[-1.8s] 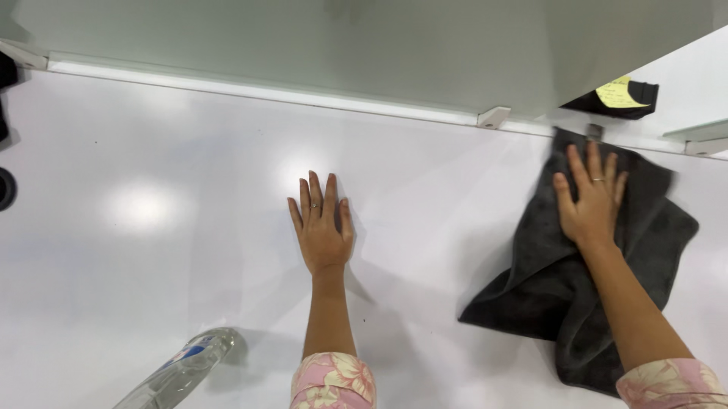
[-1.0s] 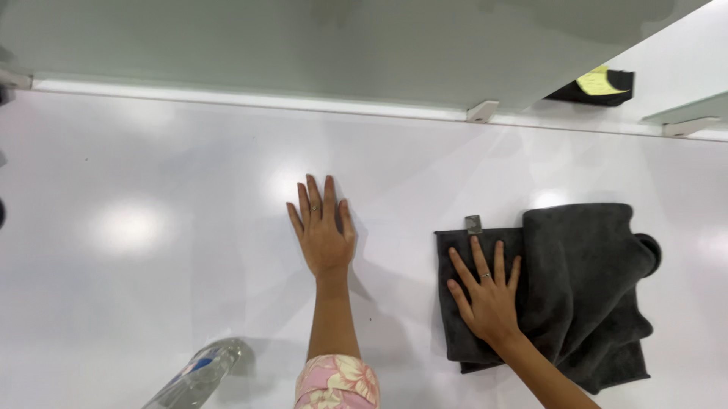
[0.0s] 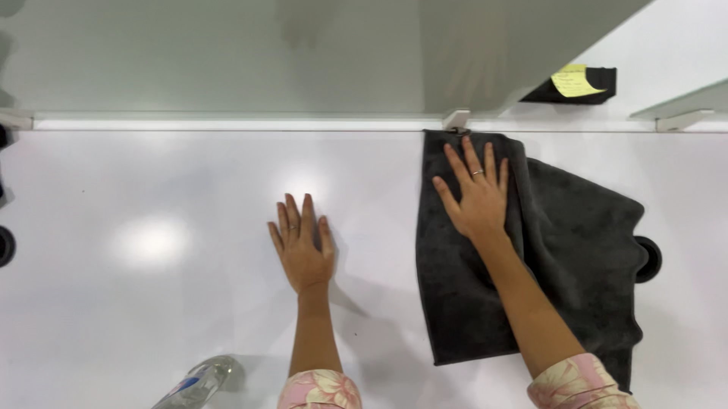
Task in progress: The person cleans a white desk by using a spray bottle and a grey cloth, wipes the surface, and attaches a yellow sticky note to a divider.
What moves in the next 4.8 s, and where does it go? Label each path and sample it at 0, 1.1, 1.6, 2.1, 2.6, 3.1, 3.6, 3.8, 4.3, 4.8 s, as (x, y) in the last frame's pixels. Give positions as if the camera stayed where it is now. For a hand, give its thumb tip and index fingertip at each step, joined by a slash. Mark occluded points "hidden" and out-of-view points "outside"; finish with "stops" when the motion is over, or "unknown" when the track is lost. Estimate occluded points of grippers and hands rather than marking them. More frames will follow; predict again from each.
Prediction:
dark grey cloth: (527, 252) (527, 290) (509, 258) (520, 252) (549, 250) (534, 316) (527, 319) (520, 286) (518, 264) (549, 264)
right hand: (437, 178)/(449, 144) (422, 293)/(427, 256) (410, 194)/(412, 162) (446, 185)/(460, 148) (496, 174)/(512, 140) (437, 312)/(444, 274) (438, 275)/(443, 242) (433, 220)/(440, 186) (439, 191)/(447, 157) (514, 181)/(534, 150)

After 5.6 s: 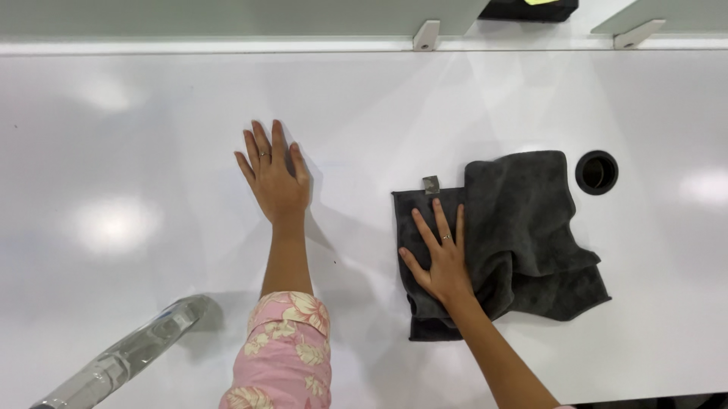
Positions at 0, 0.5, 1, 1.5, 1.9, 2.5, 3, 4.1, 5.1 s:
dark grey cloth: (496, 243) (504, 240) (515, 204) (564, 192) (555, 193) (482, 239) (467, 210) (591, 227) (583, 223)
left hand: (292, 145)/(276, 121) (307, 150)/(277, 126) (329, 251)/(299, 230) (288, 218)/(264, 198) (291, 228)/(267, 209) (286, 231)/(260, 211) (282, 229)/(256, 208) (287, 216)/(262, 198) (291, 214)/(267, 195)
right hand: (401, 250)/(412, 211) (406, 246)/(420, 203) (419, 204)/(433, 163) (504, 183)/(522, 148) (468, 196)/(487, 161) (386, 267)/(393, 227) (366, 187)/(373, 148) (526, 238)/(548, 200) (523, 234)/(545, 198)

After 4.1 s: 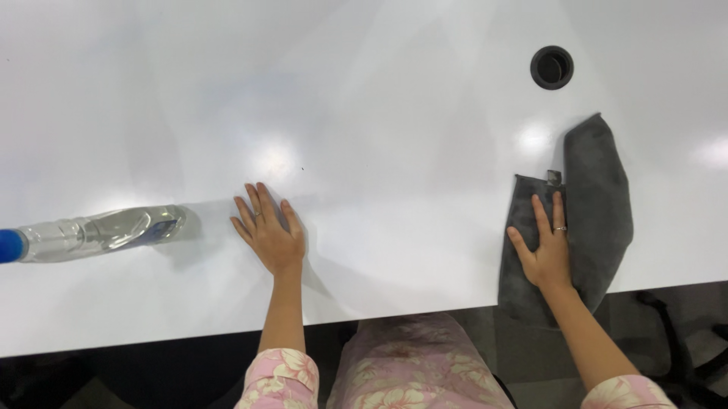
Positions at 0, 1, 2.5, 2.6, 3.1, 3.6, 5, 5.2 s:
dark grey cloth: (571, 225) (565, 217) (487, 210) (485, 209) (481, 214) (499, 218) hidden hidden
black office chair: (171, 375) (171, 375) (171, 375) (171, 375) (171, 375) (171, 375) (171, 375) (172, 397)
left hand: (283, 203)/(258, 184) (287, 200)/(263, 181) (295, 204)/(268, 184) (295, 204)/(269, 184) (292, 205)/(265, 186) (288, 199)/(262, 181) outside outside
right hand: (510, 230)/(535, 195) (508, 225)/(533, 192) (386, 206)/(388, 176) (382, 186)/(384, 157) (382, 231)/(383, 201) (423, 255)/(425, 225) outside outside

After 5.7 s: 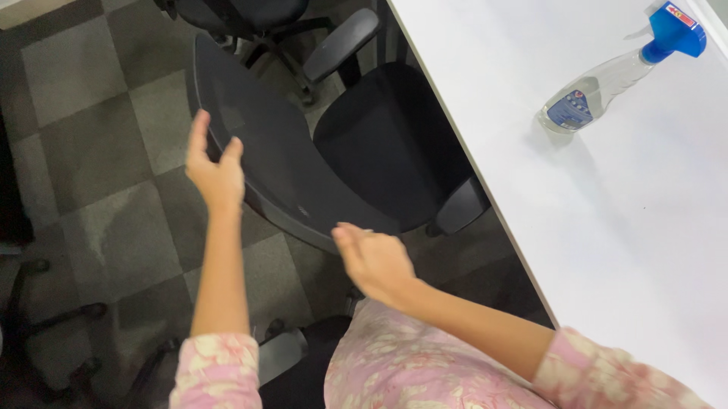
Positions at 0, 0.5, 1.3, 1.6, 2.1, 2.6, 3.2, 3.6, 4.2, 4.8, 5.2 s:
clear spray bottle with blue trigger head: (603, 85) (603, 85) (603, 85) (603, 85) (603, 85) (603, 85) (603, 85) (603, 85) outside outside outside
black office chair: (330, 159) (333, 159) (271, 194) (212, 210) (254, 253) (396, 106) stops
left hand: (235, 138)/(202, 109) (252, 154)/(198, 114) (143, 210)/(94, 173) (41, 230)/outside (118, 306)/(67, 295) (370, 151)/(343, 113) (541, 115)/(536, 82) (519, 74)/(504, 58) outside outside (662, 30)/outside
right hand: (343, 233)/(344, 229) (324, 152)/(321, 147) (152, 206)/(151, 186) (54, 220)/(49, 195) (309, 240)/(301, 228) (605, 162)/(615, 143) (617, 153)/(639, 130) (626, 150)/(645, 134) outside outside outside

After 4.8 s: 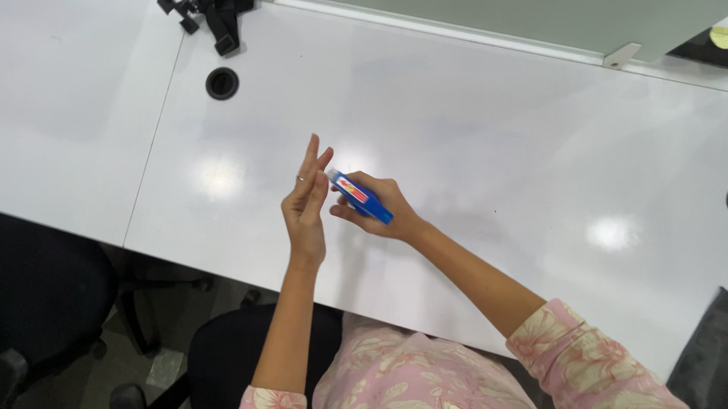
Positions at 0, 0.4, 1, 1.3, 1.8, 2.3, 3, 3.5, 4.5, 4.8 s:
clear spray bottle with blue trigger head: (364, 204) (524, 205) (550, 190) (553, 170) (554, 225) (546, 307) (561, 359) (595, 371) (610, 248) (549, 261)
left hand: (320, 176)/(331, 157) (415, 196)/(392, 167) (440, 202)/(406, 149) (437, 200)/(406, 148) (436, 203)/(406, 149) (438, 214)/(403, 173) (402, 232)/(406, 201) (374, 241)/(354, 225) (383, 214)/(357, 184) (501, 272)/(466, 198)
right hand: (336, 215)/(339, 188) (505, 187)/(509, 178) (533, 156)/(532, 157) (536, 137)/(537, 147) (537, 184)/(537, 192) (508, 261)/(515, 263) (513, 318)/(512, 310) (522, 317)/(531, 307) (570, 177)/(574, 182) (507, 202)/(507, 188)

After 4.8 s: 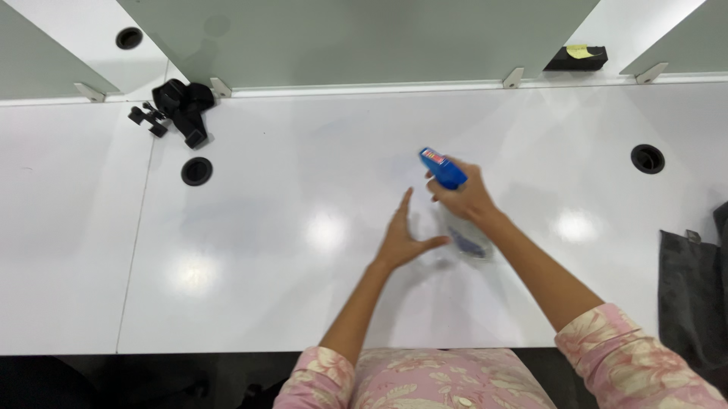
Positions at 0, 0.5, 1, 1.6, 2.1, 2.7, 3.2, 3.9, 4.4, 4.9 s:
dark grey cloth: (696, 290) (696, 290) (696, 290) (696, 290) (696, 290) (695, 251) (619, 225) (631, 237) (600, 219) (557, 198)
clear spray bottle with blue trigger head: (457, 210) (376, 202) (297, 183) (302, 161) stops
left hand: (445, 244)/(408, 192) (390, 203)/(364, 182) (320, 181)/(290, 172) (463, 239)/(439, 205) (477, 200)/(479, 190) (416, 185)/(411, 178) (386, 167)/(373, 154) (367, 121)/(358, 107) stops
right hand: (432, 184)/(431, 174) (399, 210)/(404, 167) (470, 210)/(474, 199) (522, 208)/(513, 207) (624, 241)/(633, 232) (609, 223)/(623, 207) (528, 197)/(528, 182) (534, 204)/(527, 176) (495, 202)/(484, 175) (457, 170)/(448, 141)

